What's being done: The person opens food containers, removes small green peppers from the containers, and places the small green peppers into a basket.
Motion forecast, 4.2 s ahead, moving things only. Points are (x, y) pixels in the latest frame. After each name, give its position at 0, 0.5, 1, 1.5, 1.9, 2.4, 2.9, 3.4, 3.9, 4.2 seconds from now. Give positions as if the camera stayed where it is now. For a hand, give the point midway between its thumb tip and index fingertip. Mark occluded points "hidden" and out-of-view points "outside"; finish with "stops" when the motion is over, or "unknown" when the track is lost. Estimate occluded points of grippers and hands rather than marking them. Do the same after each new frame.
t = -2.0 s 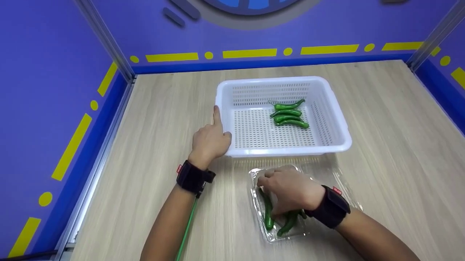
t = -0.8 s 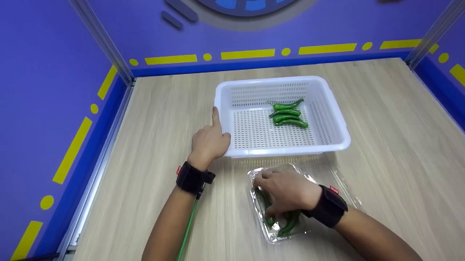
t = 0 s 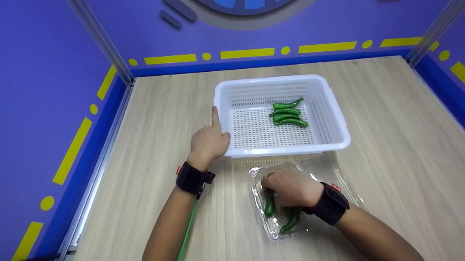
small green pepper: (270, 201) (271, 201) (276, 199) (280, 193) (280, 190) (276, 183) (272, 175) (273, 164) (280, 144) (282, 128)
right hand: (280, 196) (280, 197) (283, 196) (285, 195) (284, 192) (283, 186) (278, 180) (277, 170) (285, 150) (287, 135)

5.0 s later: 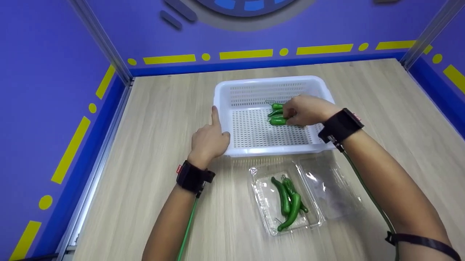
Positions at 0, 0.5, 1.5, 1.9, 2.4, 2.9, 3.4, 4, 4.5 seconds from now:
right hand: (290, 126) (291, 133) (295, 133) (297, 131) (295, 131) (298, 124) (296, 126) (289, 148) (283, 165)

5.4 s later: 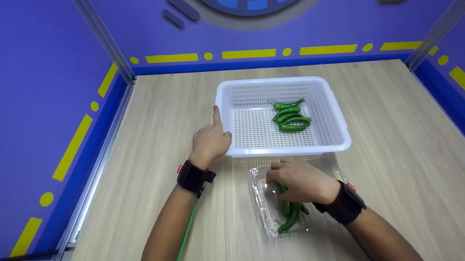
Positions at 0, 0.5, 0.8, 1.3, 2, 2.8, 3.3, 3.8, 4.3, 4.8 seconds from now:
small green pepper: (283, 194) (283, 195) (282, 194) hidden hidden (291, 205) (292, 198) (294, 193) (295, 183) (292, 171)
right hand: (279, 193) (282, 193) (281, 193) (281, 194) (281, 194) (281, 190) (286, 188) (293, 185) (295, 180) (301, 172)

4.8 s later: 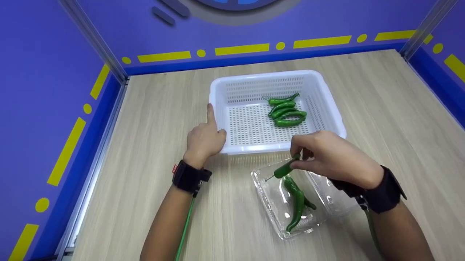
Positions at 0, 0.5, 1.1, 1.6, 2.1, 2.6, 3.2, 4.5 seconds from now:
small green pepper: (288, 167) (291, 153) (293, 126) (289, 124) (288, 125) (289, 126) stops
right hand: (295, 167) (305, 156) (303, 128) (297, 123) (292, 122) (296, 124) (299, 129) (298, 130)

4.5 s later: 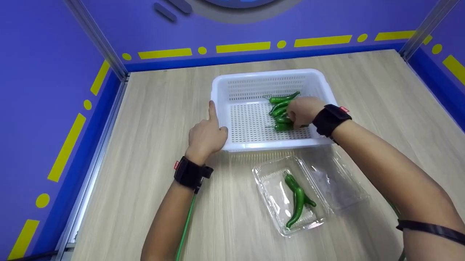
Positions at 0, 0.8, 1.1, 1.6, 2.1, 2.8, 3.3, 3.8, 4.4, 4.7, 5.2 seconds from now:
curved green pepper: (299, 208) (299, 208) (299, 208) (299, 208) (299, 208) (299, 208) (299, 208) (294, 217) (289, 215) (274, 210) (276, 201)
clear plastic clamshell container: (310, 190) (310, 190) (310, 190) (310, 190) (310, 190) (310, 190) (310, 190) (310, 191) (305, 187) (295, 186) (297, 185)
right hand: (299, 128) (298, 117) (298, 118) (300, 123) (300, 133) (295, 182) (287, 200) (288, 217) (271, 205) (262, 195) (282, 204)

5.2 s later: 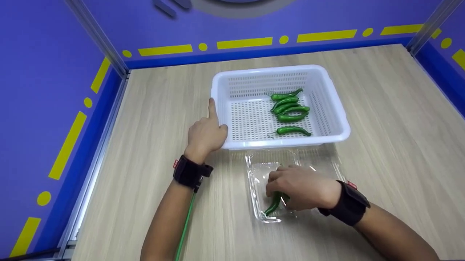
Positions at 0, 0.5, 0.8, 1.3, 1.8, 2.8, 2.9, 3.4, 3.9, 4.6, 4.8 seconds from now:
curved green pepper: (276, 200) (276, 201) (275, 198) (274, 200) (278, 187) (280, 145) (284, 139) (293, 116) (295, 112) (296, 120) (295, 120)
right hand: (283, 203) (280, 200) (283, 197) (281, 199) (283, 185) (290, 150) (292, 143) (305, 119) (306, 116) (305, 123) (304, 124)

